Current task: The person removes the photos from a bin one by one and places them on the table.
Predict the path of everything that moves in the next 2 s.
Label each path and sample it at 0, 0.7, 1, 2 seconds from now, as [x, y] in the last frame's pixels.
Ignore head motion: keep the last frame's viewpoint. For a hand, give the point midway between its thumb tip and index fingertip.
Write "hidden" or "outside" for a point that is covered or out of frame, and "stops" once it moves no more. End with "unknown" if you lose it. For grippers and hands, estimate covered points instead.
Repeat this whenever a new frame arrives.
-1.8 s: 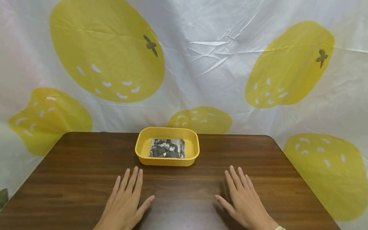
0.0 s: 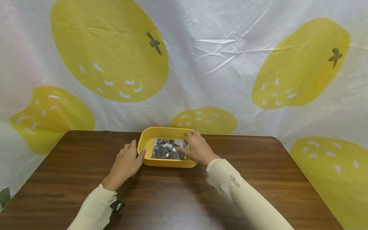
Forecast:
right hand: [183, 140] [179, 151] [179, 152] [186, 140]

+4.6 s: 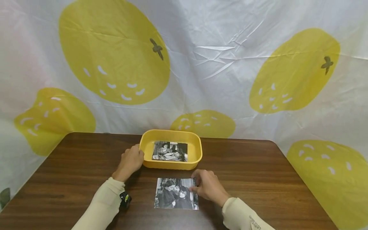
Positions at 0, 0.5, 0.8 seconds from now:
right hand: [193, 180] [193, 178] [192, 161]

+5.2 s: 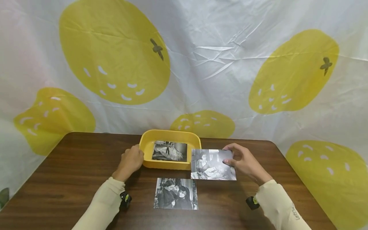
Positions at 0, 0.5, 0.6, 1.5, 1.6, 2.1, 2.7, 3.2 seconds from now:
black-and-white photo of a seated family: [213, 164] [222, 183] [222, 186] [223, 193] stops
right hand: [223, 154] [230, 169] [230, 172] [231, 181] [231, 181] [228, 172] [209, 147] [187, 146]

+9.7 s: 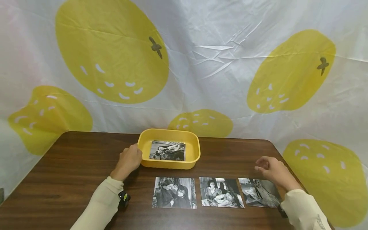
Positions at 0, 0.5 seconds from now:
right hand: [253, 163] [216, 144]

